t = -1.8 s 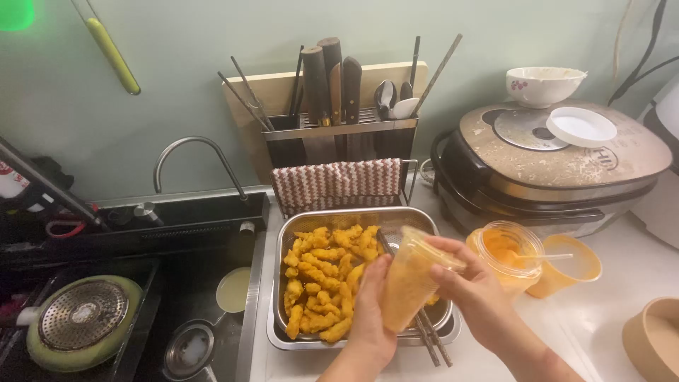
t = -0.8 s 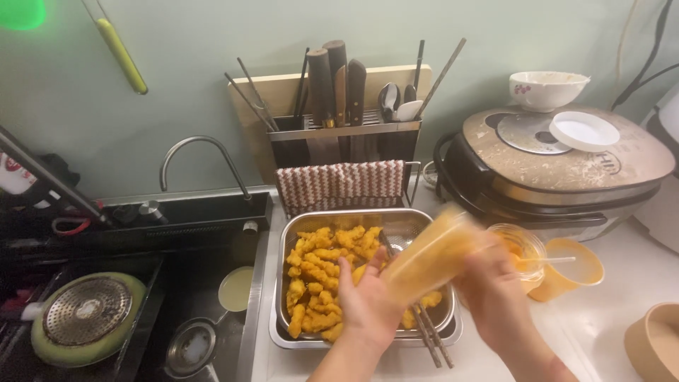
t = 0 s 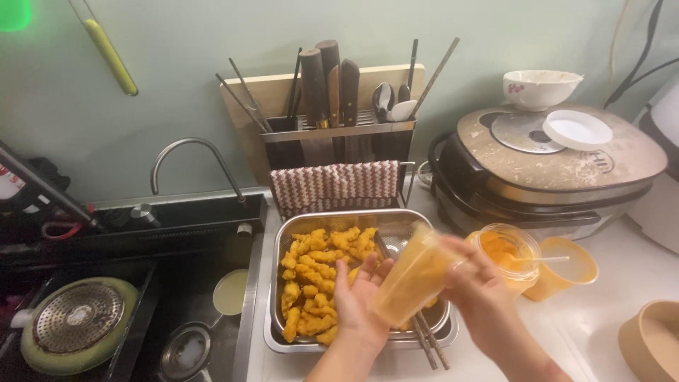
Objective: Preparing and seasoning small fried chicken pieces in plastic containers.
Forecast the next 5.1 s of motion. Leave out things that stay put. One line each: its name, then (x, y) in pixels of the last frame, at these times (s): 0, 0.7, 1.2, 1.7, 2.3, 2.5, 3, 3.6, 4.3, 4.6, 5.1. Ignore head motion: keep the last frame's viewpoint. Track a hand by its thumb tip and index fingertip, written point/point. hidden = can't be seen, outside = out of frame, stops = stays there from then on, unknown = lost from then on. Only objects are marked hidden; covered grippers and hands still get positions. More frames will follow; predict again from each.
clear plastic cup: (414, 278) (418, 278) (426, 268) (446, 249) (412, 282) (422, 268) (453, 243) (414, 286) (413, 285) (418, 277) (441, 262)
clear round cup lid: (440, 243) (445, 245) (458, 234) (482, 221) (435, 251) (450, 237) (491, 212) (435, 254) (439, 254) (444, 243) (473, 228)
left hand: (338, 260)/(375, 258) (346, 262)/(378, 261) (343, 264)/(373, 263) (349, 259)/(383, 257) (373, 265)/(388, 264) (403, 272)/(395, 257) (365, 266)/(413, 281) (339, 263)/(384, 257) (344, 260)/(383, 258) (341, 262)/(377, 262) (349, 260)/(386, 262)
right hand: (453, 269)/(443, 244) (454, 270)/(446, 243) (471, 257)/(459, 241) (488, 238)/(470, 221) (439, 269)/(431, 247) (452, 252)/(446, 232) (495, 233)/(470, 212) (443, 277)/(432, 251) (445, 278)/(437, 252) (457, 267)/(448, 244) (485, 250)/(463, 230)

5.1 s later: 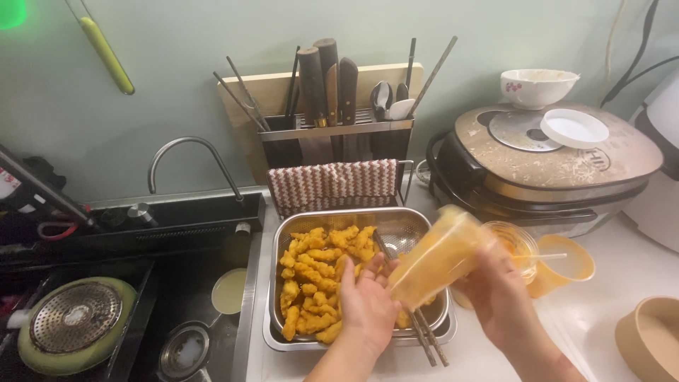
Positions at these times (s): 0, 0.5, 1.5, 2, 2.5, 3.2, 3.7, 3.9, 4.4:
clear plastic cup: (437, 259) (444, 250) (419, 269) (414, 288) (425, 270) (417, 279) (420, 262) (409, 274) (414, 272)
clear round cup lid: (469, 225) (479, 220) (438, 239) (439, 253) (453, 241) (443, 246) (452, 230) (435, 243) (439, 242)
left hand: (346, 258)/(383, 259) (354, 258)/(382, 260) (400, 279)/(402, 268) (337, 262)/(382, 260) (333, 264)/(376, 259) (343, 260)/(382, 260) (343, 257)/(378, 255) (348, 256)/(381, 256) (378, 262)/(385, 256)
right hand: (481, 247)/(459, 227) (487, 242)/(466, 221) (456, 259)/(445, 228) (448, 276)/(441, 250) (463, 258)/(452, 239) (448, 270)/(443, 244) (464, 251)/(450, 229) (442, 267)/(433, 243) (446, 259)/(434, 241)

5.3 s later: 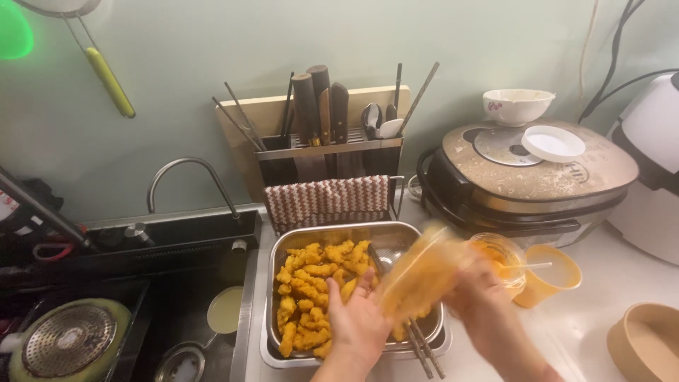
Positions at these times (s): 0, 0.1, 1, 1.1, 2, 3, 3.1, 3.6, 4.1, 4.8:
clear plastic cup: (421, 274) (429, 264) (425, 284) (429, 267) (422, 297) (467, 296) (463, 315) (521, 358) (482, 332) (364, 307)
clear round cup lid: (451, 242) (462, 232) (445, 250) (455, 234) (439, 259) (502, 265) (492, 284) (535, 341) (538, 325) hidden
left hand: (331, 277)/(377, 272) (330, 276)/(377, 267) (355, 274)/(384, 275) (359, 272)/(387, 273) (391, 288)/(435, 323) (399, 283)/(430, 288) (415, 283)/(447, 290) outside/(528, 365) (506, 356)/(487, 323) (386, 337)/(365, 277)
right hand: (452, 278)/(445, 253) (472, 260)/(457, 243) (455, 275)/(452, 249) (467, 261)/(455, 245) (449, 287)/(438, 243) (513, 289)/(491, 270) (505, 299)/(482, 277) (520, 290)/(501, 312) (555, 308)/(526, 301) (426, 328)/(398, 310)

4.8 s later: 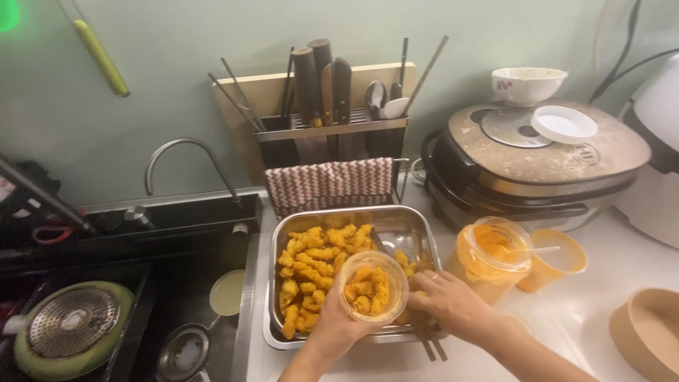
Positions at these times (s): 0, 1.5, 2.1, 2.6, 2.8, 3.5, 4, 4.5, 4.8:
clear plastic cup: (371, 289) (618, 277) (599, 276) (619, 289) (627, 286) (601, 287) (640, 304) (602, 290) (624, 295)
pair of long dark chopsticks: (422, 313) outside outside outside outside outside outside outside outside
left hand: (394, 317)/(372, 259) (613, 297)/(601, 252) (605, 298)/(578, 255) (626, 313)/(610, 269) (634, 312)/(618, 268) (606, 309)/(587, 267) (629, 319)/(631, 274) (601, 312)/(589, 271) (620, 318)/(610, 270)
right hand: (432, 310)/(403, 292) outside outside outside outside outside outside outside outside

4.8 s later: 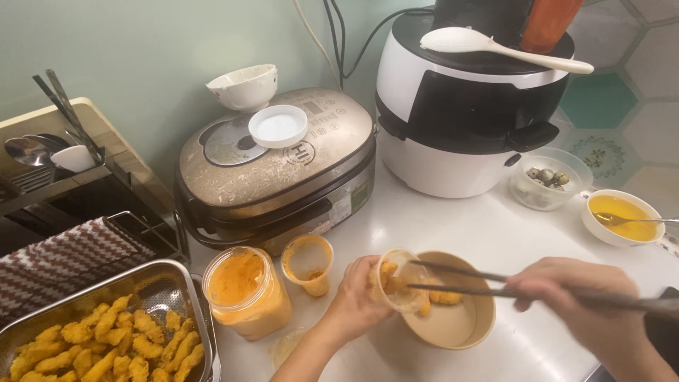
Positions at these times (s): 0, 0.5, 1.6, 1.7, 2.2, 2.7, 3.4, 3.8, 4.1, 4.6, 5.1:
clear plastic cup: (399, 281) (395, 282) (383, 275) (381, 275) (400, 293) (386, 290) (395, 311) (368, 297) (369, 296) (315, 232) (341, 238)
pair of long dark chopsticks: (541, 292) (538, 280) (551, 282) (557, 286) (544, 307) (546, 283) (460, 329) (541, 273) (537, 257) (325, 207) (430, 267)
plastic cup with orange powder residue: (308, 263) (308, 263) (308, 263) (308, 263) (308, 263) (308, 263) (308, 263) (308, 263) (308, 263) (329, 265) (353, 268)
left hand: (399, 308)/(385, 260) (394, 306)/(384, 261) (388, 300)/(367, 258) (382, 298)/(363, 258) (402, 315)/(394, 266) (389, 317)/(373, 270) (401, 330)/(383, 285) (379, 323)/(353, 280) (380, 332)/(345, 285) (328, 275)/(280, 224) (347, 257)/(322, 229)
right hand: (525, 276)/(516, 277) (502, 273)/(494, 279) (557, 260)/(529, 278) (576, 261)/(547, 279) (527, 290)/(520, 285) (527, 268)/(514, 279) (421, 331)/(419, 322) (561, 248)/(533, 265) (529, 235)/(517, 251) (320, 252)/(322, 232) (378, 235)/(375, 240)

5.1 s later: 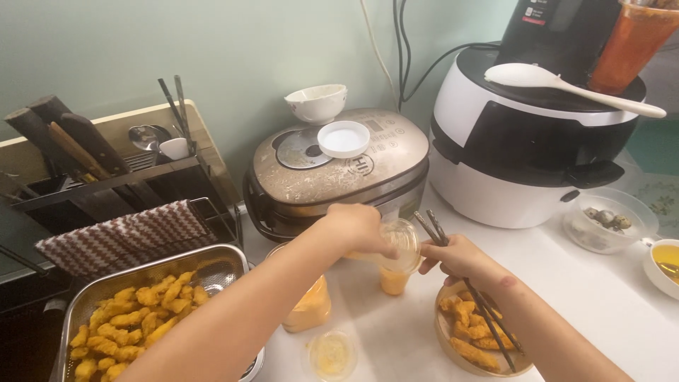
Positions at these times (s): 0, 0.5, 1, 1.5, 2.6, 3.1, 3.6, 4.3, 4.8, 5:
clear plastic cup: (387, 244) (392, 244) (404, 227) (164, 285) (124, 354) (127, 350) (142, 342) (148, 335) (139, 341) (143, 337)
pair of long dark chopsticks: (469, 286) (472, 241) (527, 244) (438, 252) (287, 279) (295, 293) (265, 273) (263, 238) (267, 275) (286, 246)
brown paper bowl: (485, 329) (485, 329) (513, 299) (500, 307) hidden hidden hidden hidden hidden hidden
left hand: (392, 262)/(369, 234) (394, 255)/(378, 228) (407, 264)/(378, 204) (176, 303)/(163, 262) (135, 380)/(109, 339) (141, 375)/(109, 330) (155, 365)/(129, 327) (161, 359)/(146, 313) (159, 359)/(131, 313) (161, 355)/(132, 312)
right hand: (420, 249)/(415, 254) (464, 265)/(460, 248) (530, 263)/(534, 255) (473, 195)/(462, 214) (277, 263)/(276, 268) (288, 270)/(288, 289) (256, 263)/(256, 256) (262, 212)/(256, 231) (256, 264)/(259, 266) (280, 220)/(277, 243)

